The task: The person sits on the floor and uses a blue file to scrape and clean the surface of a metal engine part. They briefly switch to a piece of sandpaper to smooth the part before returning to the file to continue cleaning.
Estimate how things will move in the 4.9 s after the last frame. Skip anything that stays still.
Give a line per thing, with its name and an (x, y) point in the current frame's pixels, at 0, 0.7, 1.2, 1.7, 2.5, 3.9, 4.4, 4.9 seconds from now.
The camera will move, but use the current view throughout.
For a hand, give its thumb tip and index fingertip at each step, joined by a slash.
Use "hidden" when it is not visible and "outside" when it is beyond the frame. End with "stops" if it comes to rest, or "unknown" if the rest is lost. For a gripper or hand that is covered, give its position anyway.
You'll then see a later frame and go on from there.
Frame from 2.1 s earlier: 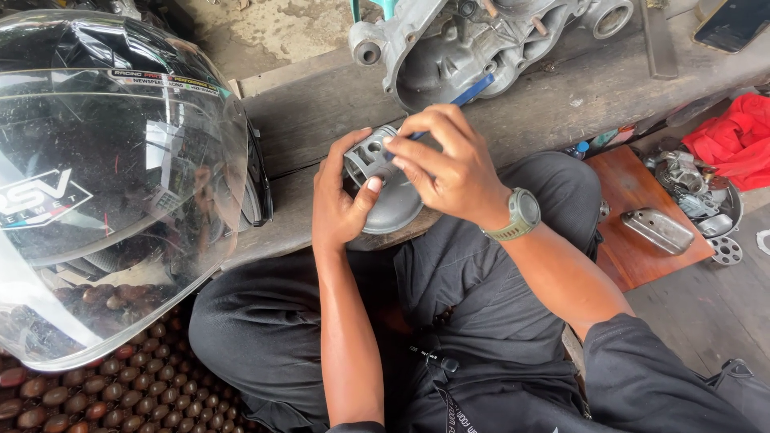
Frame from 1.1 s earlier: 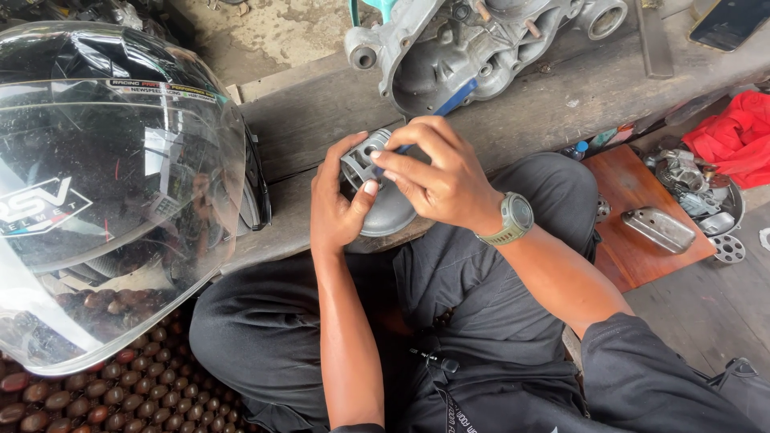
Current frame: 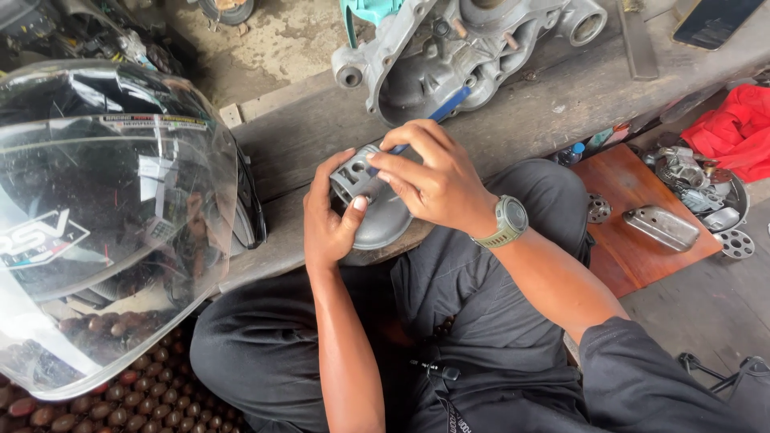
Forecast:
blue-handled file: (438, 115) (441, 116) (435, 118) (425, 125) (430, 122) stops
right hand: (381, 169)/(371, 164) (385, 171)/(378, 167) (381, 176)/(371, 170) (375, 187)/(364, 181) (377, 180)/(366, 176) stops

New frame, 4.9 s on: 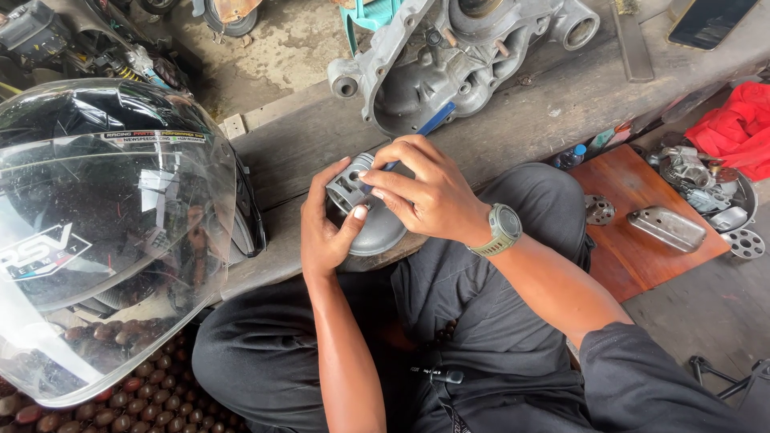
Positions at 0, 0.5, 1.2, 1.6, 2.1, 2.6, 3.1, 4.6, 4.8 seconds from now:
blue-handled file: (425, 130) (419, 134) (425, 127) (423, 130) (417, 131) (411, 136) (419, 126) (417, 128) (410, 137)

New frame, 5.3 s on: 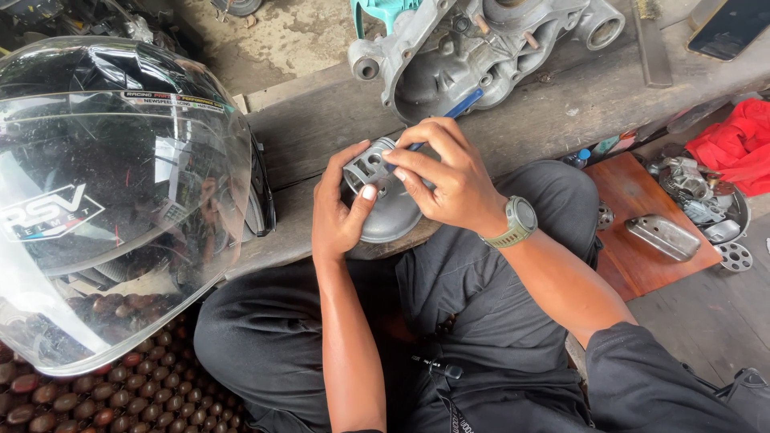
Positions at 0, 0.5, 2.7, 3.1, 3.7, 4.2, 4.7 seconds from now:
blue-handled file: (452, 113) (445, 120) (486, 127) stops
silver metal piston: (371, 168) (370, 167) (393, 160) (394, 152) (395, 168) stops
folded red sandpaper: hidden hidden hidden (629, 79) (575, 103) stops
left hand: (373, 191)/(366, 146) (373, 191)/(365, 144) (392, 183)/(374, 143) (399, 172)/(376, 126) (556, 175)/(515, 101) (573, 159)/(537, 116) (563, 159)/(536, 120)

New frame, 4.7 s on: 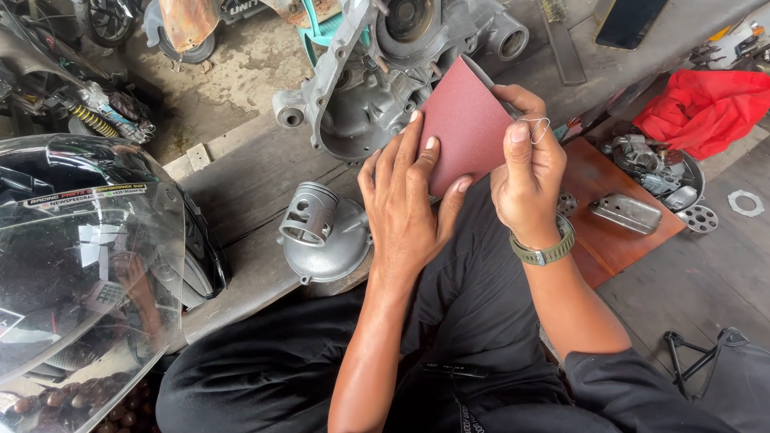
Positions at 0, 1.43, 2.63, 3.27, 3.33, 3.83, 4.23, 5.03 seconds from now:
blue-handled file: (413, 148) (413, 148) (413, 148) (397, 159) (398, 159) (405, 163) (348, 178) (355, 192)
silver metal piston: (309, 214) (327, 205) (314, 211) (307, 211) (307, 213) (315, 207) stops
folded red sandpaper: (463, 126) outside hidden hidden hidden hidden hidden hidden
left hand: (466, 178)/(434, 146) (345, 206)/(311, 178) (324, 219)/(286, 184) (321, 226)/(283, 189) (322, 228)/(284, 191) (311, 225)/(294, 184) stops
right hand: (521, 127)/(506, 148) outside outside (397, 165)/(394, 157) (398, 163)/(398, 158) (396, 170)/(390, 162) (330, 189)/(326, 183) (338, 200)/(333, 199)

